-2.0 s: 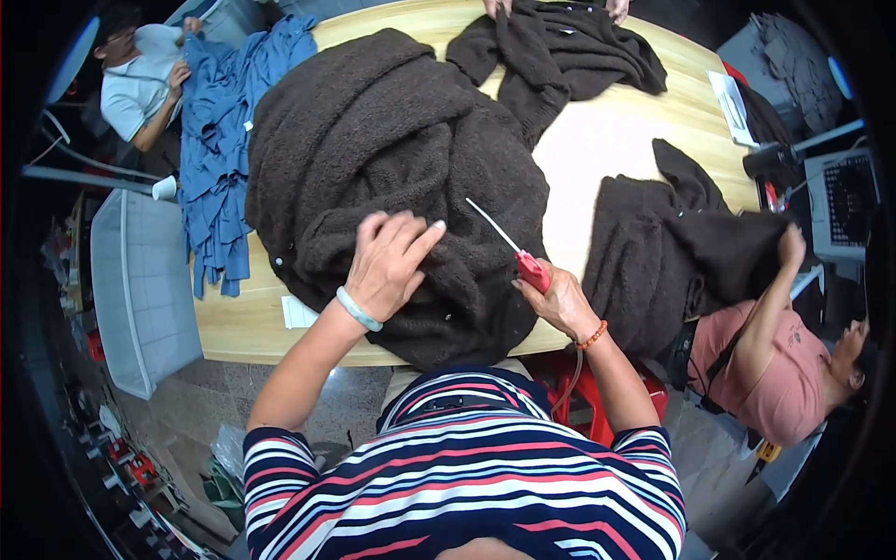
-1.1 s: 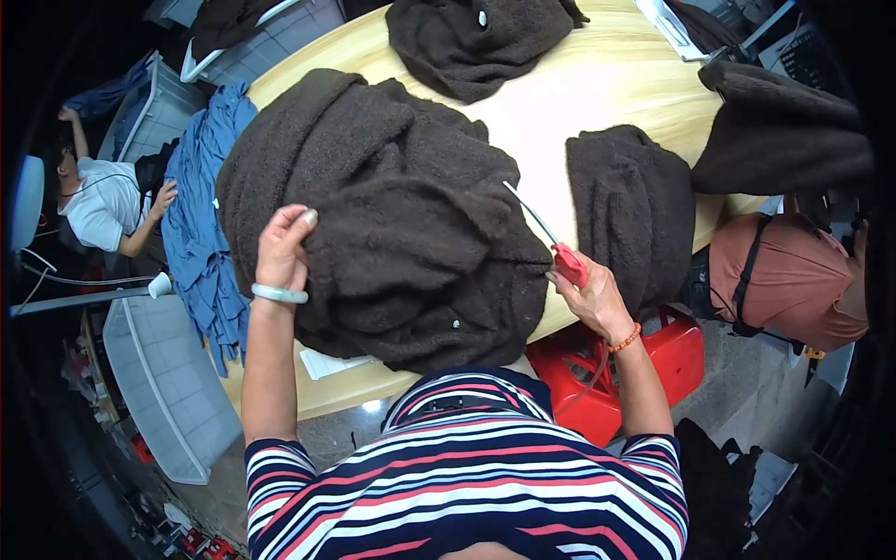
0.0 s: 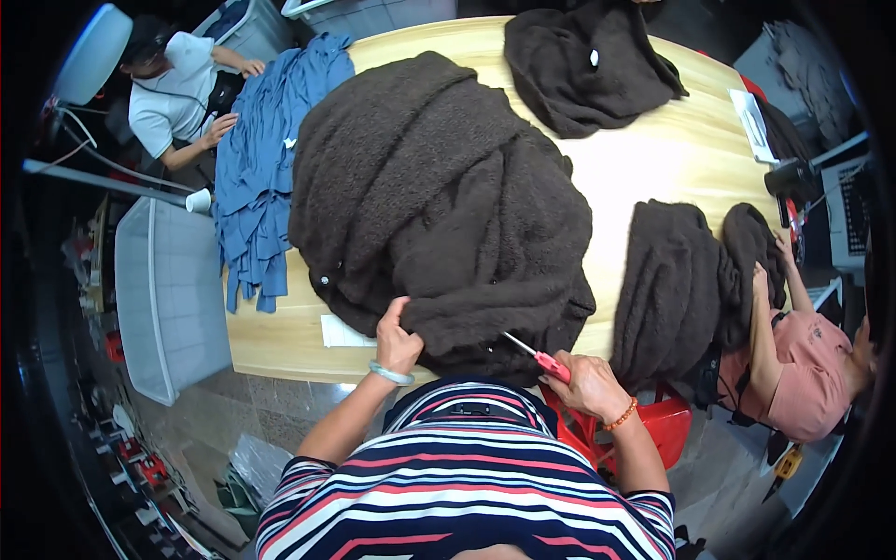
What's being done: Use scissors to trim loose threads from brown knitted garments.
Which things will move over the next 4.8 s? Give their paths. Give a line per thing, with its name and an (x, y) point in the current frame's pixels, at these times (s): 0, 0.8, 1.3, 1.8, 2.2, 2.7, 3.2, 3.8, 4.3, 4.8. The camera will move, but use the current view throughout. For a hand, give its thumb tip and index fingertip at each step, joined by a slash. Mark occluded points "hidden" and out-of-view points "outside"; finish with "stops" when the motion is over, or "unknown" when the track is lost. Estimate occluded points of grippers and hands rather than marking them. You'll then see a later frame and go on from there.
red-handled thread scissors: (540, 358) hidden hidden (629, 300) (556, 239) (546, 260) (527, 264) (513, 243) (561, 246) (533, 259)
brown knitted cardigan: (462, 273) (609, 296) (722, 242) (701, 253) stops
left hand: (424, 327)/(415, 298) (680, 411)/(708, 380) (805, 355)/(822, 329) (396, 256)/(357, 227) (363, 234)/(352, 206) (445, 241)/(443, 188) (427, 208)/(423, 207) (437, 202)/(418, 168) (475, 234)/(481, 213) (447, 214)/(450, 208)
right hand: (547, 379)/(561, 370) (590, 391)/(592, 360) (641, 372)/(640, 355) (626, 321)/(628, 311) (567, 264)/(563, 241) (552, 290)/(549, 262) (543, 294)/(546, 271) (527, 270)/(534, 254) (564, 271)/(572, 259) (548, 286)/(556, 273)

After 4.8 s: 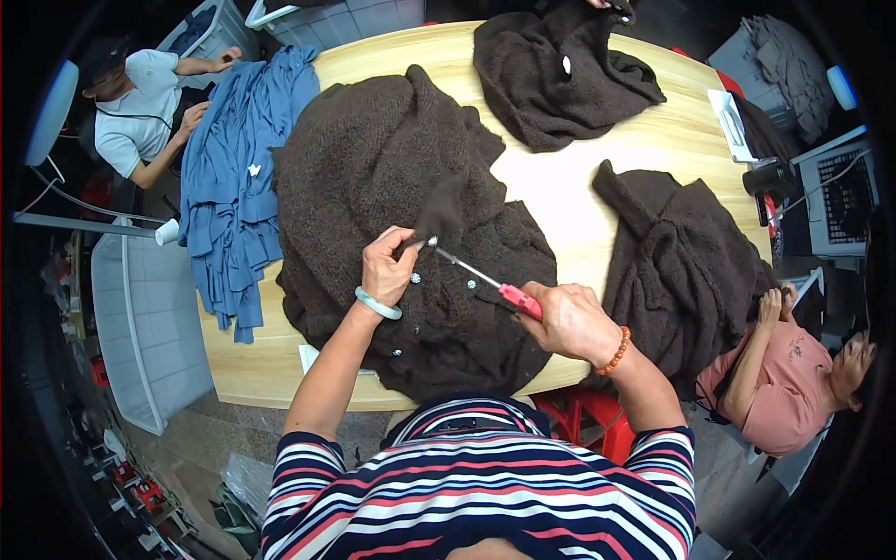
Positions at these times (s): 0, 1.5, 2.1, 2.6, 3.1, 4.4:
red-handled thread scissors: (504, 290) (486, 329) (474, 357) (496, 349) (480, 383) (530, 303)
brown knitted cardigan: (385, 182) (377, 215) (369, 219) (367, 237) (369, 236) (363, 213)
left hand: (414, 243)/(417, 236) (403, 319)/(383, 299) (377, 297)/(378, 287) (405, 347)/(382, 330) (401, 350)/(390, 339) (412, 301)/(379, 264)
right hand: (521, 317)/(529, 302) (506, 352)/(510, 334) (500, 372)/(508, 359) (513, 369)/(520, 353) (507, 386)/(513, 371) (535, 328)/(547, 320)

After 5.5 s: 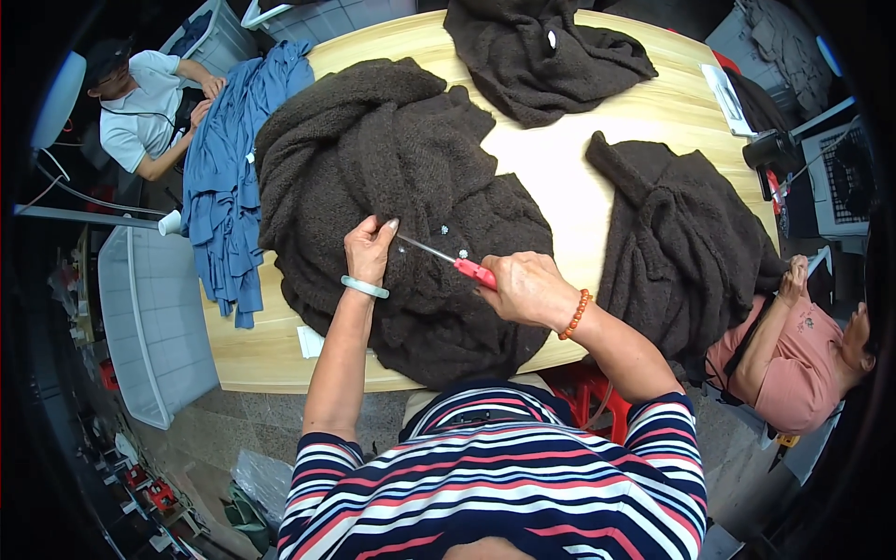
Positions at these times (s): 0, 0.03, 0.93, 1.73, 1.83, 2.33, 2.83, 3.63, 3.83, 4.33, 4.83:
red-handled thread scissors: (459, 263) (460, 265) (473, 301) (488, 324) (485, 320) (475, 324) (488, 353) (493, 308) (486, 346) (501, 336) (488, 306)
brown knitted cardigan: (367, 168) (366, 168) (366, 176) (368, 190) (367, 191) (370, 193) (370, 191) (367, 181) (368, 178) (366, 185) (368, 171)
left hand: (395, 220)/(398, 222) (392, 220)/(396, 222) (398, 261)/(400, 262) (400, 289)/(404, 290) (397, 289)/(400, 290) (389, 286)/(396, 286) (389, 282)/(395, 271) (403, 270)/(403, 264) (409, 273)/(410, 268) (406, 274)/(409, 267) (288, 216)/(285, 207)
right hand: (483, 289)/(493, 278) (485, 288)/(496, 278) (497, 319)/(507, 308) (509, 344)/(518, 330) (509, 343)/(518, 330) (503, 341)/(512, 329) (514, 364)/(523, 351) (513, 336)/(524, 323) (513, 357)/(521, 343) (524, 351)/(530, 336) (505, 329)/(509, 311)

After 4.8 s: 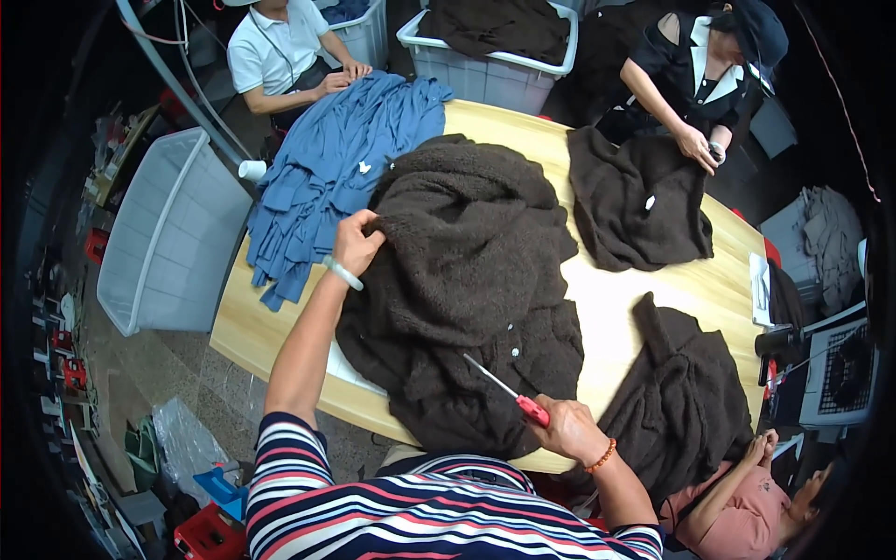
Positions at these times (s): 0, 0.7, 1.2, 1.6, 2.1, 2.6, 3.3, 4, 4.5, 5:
red-handled thread scissors: (521, 399) (574, 413) (604, 419) (560, 401) (548, 400) (544, 398) (515, 385) (521, 366) (470, 282) (496, 339)
brown knitted cardigan: (462, 238) (700, 325) (680, 385) stops
brown knitted cardigan: hidden (465, 238) (465, 238) (468, 242) (460, 244) (458, 245) (463, 246) (465, 239) (461, 231) (454, 221)
left hand: (385, 240)/(386, 230) (658, 458)/(677, 446) (479, 314)/(476, 288) (480, 320)/(461, 303) (467, 305)/(447, 293) (461, 308)/(464, 299) (459, 321)/(462, 309) (455, 260)/(448, 263) (448, 276)/(448, 277) (447, 269)/(442, 270)
right hand: (527, 423)/(536, 410) (693, 380)/(703, 362) (596, 438)/(609, 414) (558, 426)/(565, 400) (549, 422)/(553, 395) (545, 422)/(549, 398) (522, 405)/(533, 396) (524, 389)/(529, 376) (486, 313)/(498, 308) (503, 362)/(510, 351)

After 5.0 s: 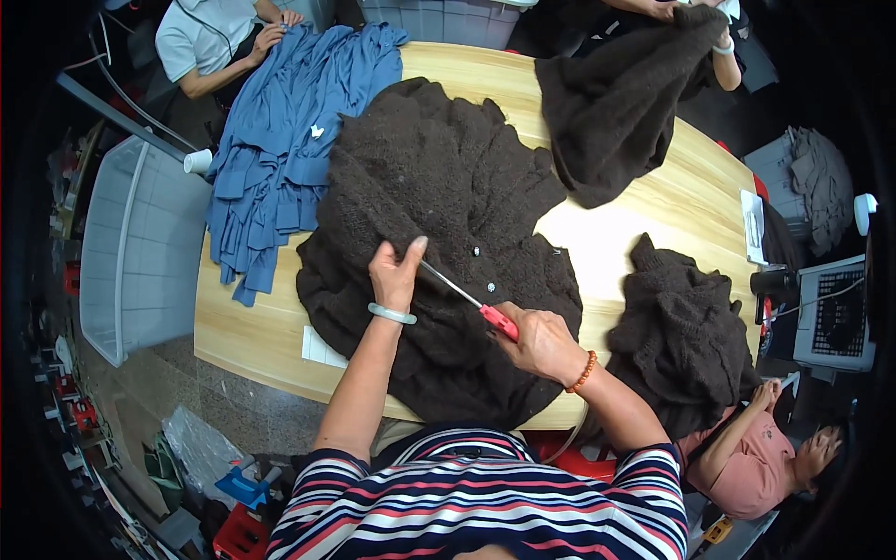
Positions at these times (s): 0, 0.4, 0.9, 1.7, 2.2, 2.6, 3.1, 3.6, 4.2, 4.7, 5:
red-handled thread scissors: (484, 309) (465, 282) (442, 266) (538, 330) (551, 343) (547, 340) (537, 337) (524, 334) (470, 277) (468, 294) (494, 322)
brown knitted cardigan: (417, 185) (415, 181) (412, 179) (397, 125) stops
brown knitted cardigan: (479, 269) (479, 269) (479, 269) (479, 269) (479, 269) (414, 262) stops
left hand: (418, 236)/(413, 237) (385, 207)/(386, 211) (380, 213)/(383, 210) (331, 312)/(314, 285) (421, 284)/(414, 245) (291, 273)/(282, 250) (472, 280)/(472, 243) (435, 293)/(427, 283) (420, 249)/(418, 249) (409, 249)/(404, 241) (411, 252)/(400, 240)
right hand: (496, 334)/(501, 320) (478, 306)/(488, 296) (462, 298)/(475, 286) (540, 353)/(549, 346) (552, 365)/(557, 355) (548, 362)/(552, 351) (542, 360)/(547, 349) (530, 354)/(536, 345) (486, 306)/(496, 299) (492, 319)/(503, 316) (508, 345)/(519, 338)

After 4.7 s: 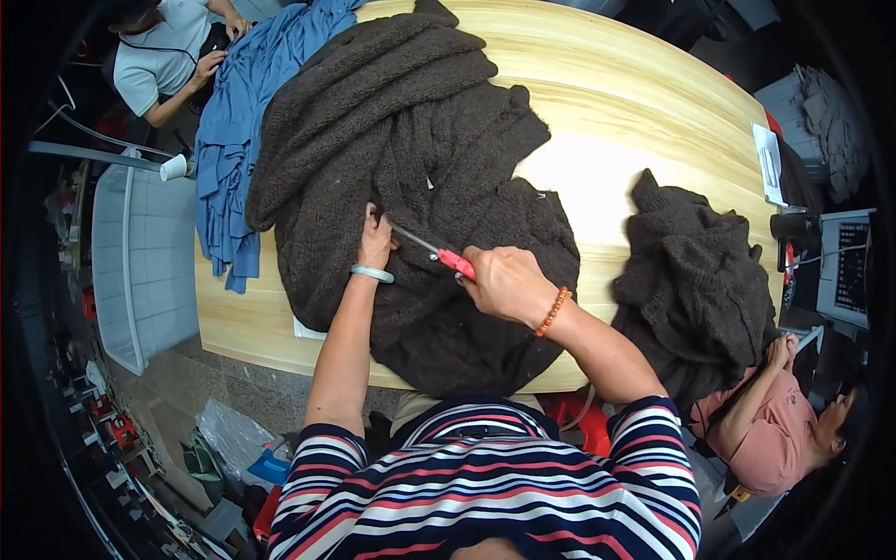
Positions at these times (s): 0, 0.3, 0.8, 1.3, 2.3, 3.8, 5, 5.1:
red-handled thread scissors: (441, 253) (474, 281) (502, 303) (481, 308) (495, 343) (491, 292) (484, 289) (483, 292)
brown knitted cardigan: (403, 224) (403, 227) (415, 237) (410, 244) (399, 254) (339, 247) (178, 344) (138, 392)
left hand: (386, 212)/(382, 204) (389, 214)/(379, 204) (436, 257)/(394, 224) (406, 251)/(400, 238) (423, 279)/(424, 270) (333, 273)/(303, 251) (158, 397)/(124, 376) (105, 421)/(82, 405)
right hand: (469, 278)/(483, 274) (492, 305)/(504, 297) (514, 327)/(521, 315) (502, 329)/(512, 321) (518, 356)/(529, 345) (505, 317)/(515, 306) (497, 315)/(503, 299) (501, 320)/(506, 302)

